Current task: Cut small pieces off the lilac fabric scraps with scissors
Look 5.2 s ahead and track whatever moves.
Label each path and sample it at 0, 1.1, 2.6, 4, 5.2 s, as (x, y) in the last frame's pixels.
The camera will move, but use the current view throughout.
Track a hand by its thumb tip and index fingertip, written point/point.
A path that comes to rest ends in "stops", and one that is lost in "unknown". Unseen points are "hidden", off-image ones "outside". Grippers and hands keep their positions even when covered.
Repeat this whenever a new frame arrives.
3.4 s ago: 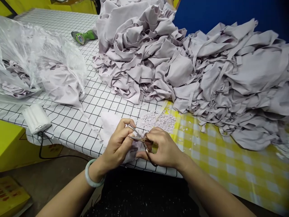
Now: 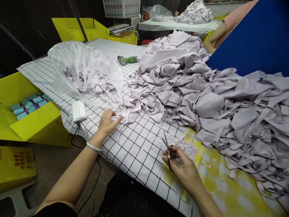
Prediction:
metal scissors: (170, 151) (135, 132) (172, 161) (188, 166) (143, 132)
lilac fabric piece: (126, 112) (127, 121) (138, 138) (146, 149) (136, 146)
left hand: (121, 115)/(117, 116) (130, 125)/(128, 124) (164, 149)/(166, 159) (148, 153)/(145, 155) (142, 156)/(142, 166)
right hand: (163, 155)/(166, 153) (129, 135)/(135, 130) (161, 166)/(178, 175) (172, 167)/(179, 164) (134, 142)/(136, 137)

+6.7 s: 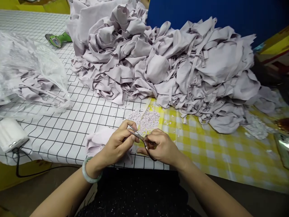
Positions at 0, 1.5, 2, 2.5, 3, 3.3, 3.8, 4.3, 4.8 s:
metal scissors: (144, 140) (160, 88) (162, 110) (164, 129) (146, 130) (94, 125) (93, 114) (109, 141) (91, 119)
lilac fabric piece: hidden hidden (13, 85) (68, 115) (64, 121) (79, 134) (88, 135) (92, 131) (89, 135)
left hand: (135, 135)/(139, 143) (172, 89)/(165, 74) (30, 72)/(25, 68) (82, 138)/(83, 130) (64, 125)/(64, 131) (75, 138)/(79, 139) (74, 125)/(76, 135) (68, 123)/(73, 114) (72, 130)/(73, 133)
right hand: (136, 149)/(153, 150) (161, 90)/(161, 89) unknown

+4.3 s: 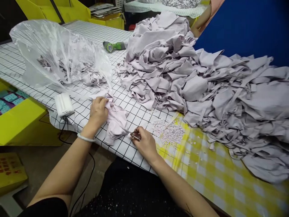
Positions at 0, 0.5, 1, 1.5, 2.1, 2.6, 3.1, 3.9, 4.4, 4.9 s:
metal scissors: (135, 135) (125, 111) (145, 108) (140, 114) (164, 135) (163, 139) (166, 145) (169, 146) (188, 152) (141, 137)
lilac fabric piece: (116, 122) (115, 125) (121, 125) (124, 123) (126, 127) (127, 126) (131, 127) (134, 127) (137, 128) (126, 136)
left hand: (105, 109)/(111, 103) (107, 115)/(106, 118) (120, 117)/(121, 117) (138, 131)/(136, 139) (153, 127)/(156, 135) (156, 128)/(159, 136) (161, 134)/(162, 142) (168, 136)/(169, 143) (174, 148)/(176, 153) (100, 125)/(102, 124)
right hand: (137, 136)/(139, 134) (125, 116)/(128, 112) (133, 117)/(139, 111) (130, 120)/(135, 116) (150, 138)/(157, 135) (151, 147)/(159, 144) (157, 149)/(168, 155) (161, 147)/(172, 157) (170, 152)/(175, 150) (140, 139)/(144, 138)

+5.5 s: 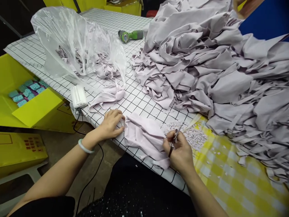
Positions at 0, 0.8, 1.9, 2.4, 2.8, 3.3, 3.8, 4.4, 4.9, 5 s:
metal scissors: (174, 139) (154, 135) (161, 118) (154, 128) (175, 145) (177, 151) (180, 152) (199, 165) (154, 157) (147, 149)
lilac fabric piece: (144, 139) (140, 132) (143, 134) (148, 151) (165, 147) (169, 141) (171, 139) (183, 140) (147, 136) (142, 138)
left hand: (122, 125)/(124, 121) (119, 126)/(114, 130) (128, 142)/(131, 152) (144, 120)/(151, 132) (167, 133)/(169, 145) (174, 139)/(173, 151) (179, 143)/(179, 154) (206, 156)/(201, 165) (129, 124)/(130, 124) (131, 128)/(133, 127)
right hand: (163, 139)/(167, 137) (139, 141)/(143, 132) (148, 125)/(151, 121) (141, 135)/(143, 131) (161, 153)/(172, 154) (164, 157)/(182, 163) (167, 157)/(181, 164) (186, 162)/(199, 178) (156, 157)/(157, 153) (152, 150)/(151, 151)

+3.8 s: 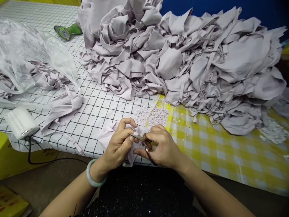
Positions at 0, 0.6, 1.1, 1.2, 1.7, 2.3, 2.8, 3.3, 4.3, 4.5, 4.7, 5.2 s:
metal scissors: (144, 140) (165, 142) (129, 153) (121, 149) (132, 135) (120, 142) outside (147, 116) (122, 112) (114, 109) (122, 108) (127, 131)
lilac fabric piece: (115, 139) (128, 132) (112, 138) (110, 140) (111, 141) (113, 135) outside hidden hidden hidden hidden hidden
lilac fabric piece: (63, 108) (63, 108) (63, 108) (63, 108) (63, 108) (63, 108) (63, 108) (62, 110) (103, 121) (98, 121) (100, 122) (93, 129)
left hand: (134, 136)/(138, 144) (161, 134)/(161, 143) (93, 134)/(96, 133) (99, 136)/(100, 133) (103, 138)/(108, 143) (105, 147)/(109, 136) (183, 21)/outside (56, 121)/(54, 115) (106, 103)/(108, 102) (103, 115)/(99, 118) (102, 128)/(107, 136) (113, 120)/(122, 128)
right hand: (132, 151)/(149, 150) (154, 144)/(168, 152) (131, 152)/(129, 149) (126, 147)/(124, 149) (118, 143)/(121, 135) (126, 146)/(122, 144) (223, 4)/outside (137, 122)/(143, 119) (112, 118)/(119, 112) (107, 114)/(112, 109) (108, 114)/(113, 110) (110, 139)/(119, 137)

